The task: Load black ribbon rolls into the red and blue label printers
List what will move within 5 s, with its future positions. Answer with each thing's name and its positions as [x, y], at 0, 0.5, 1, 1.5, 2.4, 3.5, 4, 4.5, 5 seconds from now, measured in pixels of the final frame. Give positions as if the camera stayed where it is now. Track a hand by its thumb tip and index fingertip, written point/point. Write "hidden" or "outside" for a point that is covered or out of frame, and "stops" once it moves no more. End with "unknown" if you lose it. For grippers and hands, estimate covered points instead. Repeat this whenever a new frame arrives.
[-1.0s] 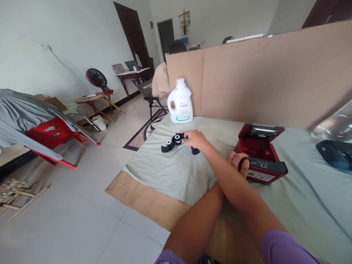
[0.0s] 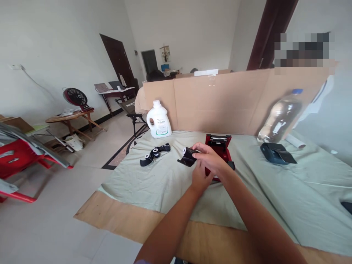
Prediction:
black ribbon roll: [164, 148] [164, 148] [164, 148] [164, 148] [164, 148] [164, 148] [167, 147] [161, 164] [159, 167]
black ribbon roll: [188, 156] [226, 147] [219, 156] [214, 157] hidden hidden hidden hidden hidden
black ribbon roll: [155, 153] [155, 153] [155, 153] [155, 153] [155, 153] [155, 153] [155, 153] [155, 153] [154, 145]
right hand: [193, 154]/[193, 150] [233, 148]/[224, 138] [225, 157]/[214, 150] [219, 157]/[212, 153] [230, 156]/[229, 148] [230, 158]/[227, 150] stops

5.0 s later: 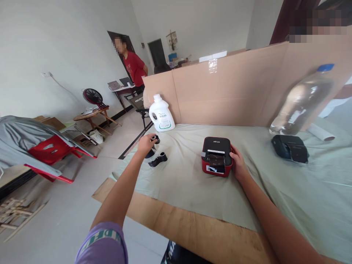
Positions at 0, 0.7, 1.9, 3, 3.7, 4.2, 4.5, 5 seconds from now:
red and black label printer: [217, 156] [218, 157] [161, 135] stops
dark blue label printer: [289, 149] [289, 149] [289, 149] [253, 150] [219, 159] [217, 162] stops
black ribbon roll: [155, 139] hidden hidden [136, 168] stops
left hand: [155, 141]/[154, 136] [147, 156]/[146, 151] [153, 133]/[155, 129] [220, 201]/[227, 187] [215, 194]/[221, 187] [211, 154]/[212, 154] [209, 155]/[211, 154] [210, 155]/[213, 150]
right hand: [229, 153]/[228, 144] [232, 155]/[229, 145] [162, 139]/[165, 128] [247, 152]/[263, 138] [221, 154]/[227, 147] [230, 156]/[226, 152] stops

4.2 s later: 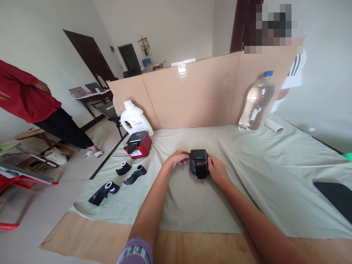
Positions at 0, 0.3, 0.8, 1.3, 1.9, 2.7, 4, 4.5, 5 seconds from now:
black ribbon roll: [136, 174] [136, 174] [136, 174] [136, 174] [136, 174] [136, 174] [139, 171] [178, 156] [197, 153]
black ribbon roll: hidden hidden hidden [198, 157] [199, 156] [151, 165] [156, 167] stops
left hand: [191, 158]/[192, 157] [189, 159]/[191, 157] [190, 159]/[193, 152] [192, 147]/[189, 156] [196, 159]/[199, 156] [155, 167]/[149, 163] [143, 171]/[137, 165] [176, 152]/[171, 148] [193, 156]/[192, 152]
right hand: [209, 157]/[204, 153] [209, 157]/[205, 154] [209, 157]/[205, 154] [208, 157]/[205, 154] [208, 158]/[205, 154] [208, 157]/[205, 153] [208, 156]/[205, 153] [209, 153]/[205, 150] [199, 151]/[193, 150]

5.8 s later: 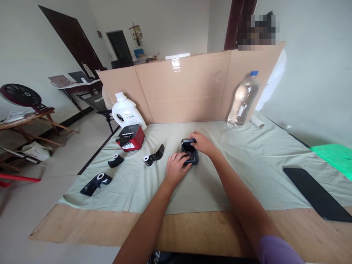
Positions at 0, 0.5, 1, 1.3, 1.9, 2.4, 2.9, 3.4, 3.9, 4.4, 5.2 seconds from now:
red and black label printer: [131, 138] [131, 138] [131, 138] [131, 138] [131, 138] [131, 138] [131, 133] [187, 140] [188, 150] stops
dark blue label printer: [190, 153] [190, 153] [190, 152] [221, 135] [240, 138] stops
left hand: [190, 163]/[190, 157] [190, 163]/[190, 158] [191, 165]/[190, 152] [223, 148]/[222, 136] [236, 147]/[237, 135] [115, 133]/[112, 132] [117, 133]/[123, 135] [172, 144]/[174, 135] [174, 154]/[177, 147] [173, 155]/[177, 153] [173, 155]/[177, 153]
right hand: [193, 144]/[188, 140] [190, 148]/[189, 141] [195, 148]/[196, 144] [232, 130]/[227, 127] [253, 134]/[249, 131] [179, 137]/[177, 133] [124, 140]/[133, 121] [185, 153]/[201, 130] [186, 163]/[198, 142] [190, 163]/[196, 146] [190, 163]/[197, 145]

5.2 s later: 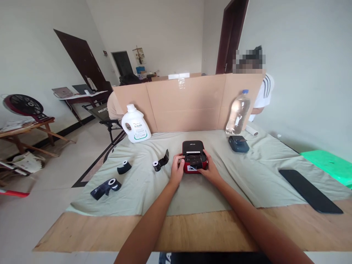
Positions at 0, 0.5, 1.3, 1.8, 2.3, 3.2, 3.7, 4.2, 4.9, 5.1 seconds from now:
black ribbon roll: hidden [193, 156] [193, 154] [174, 142] [142, 144] [137, 157] stops
black ribbon roll: [124, 167] [124, 167] [124, 167] [124, 167] [124, 167] [124, 167] [124, 161] [160, 157] [192, 151] [192, 152]
right hand: [198, 167]/[203, 150] [199, 167]/[205, 149] [194, 155]/[191, 155] [175, 134]/[177, 138] [140, 143]/[141, 141] [129, 163]/[123, 161] [126, 162]/[123, 158] [161, 153]/[159, 147] [191, 150]/[184, 147] [193, 152]/[186, 150]

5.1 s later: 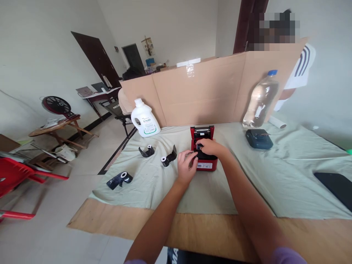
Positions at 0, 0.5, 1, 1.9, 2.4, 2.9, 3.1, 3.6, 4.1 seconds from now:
left hand: [195, 158]/[198, 154] [201, 162]/[203, 155] [201, 163]/[205, 160] [197, 161]/[192, 149] [197, 160]/[193, 150] [201, 162]/[194, 147] [204, 163]/[199, 148] [202, 164]/[204, 157] [202, 164]/[204, 158]
right hand: [202, 148]/[195, 146] [202, 143]/[199, 143] [213, 127]/[211, 129] [214, 148]/[212, 140] stops

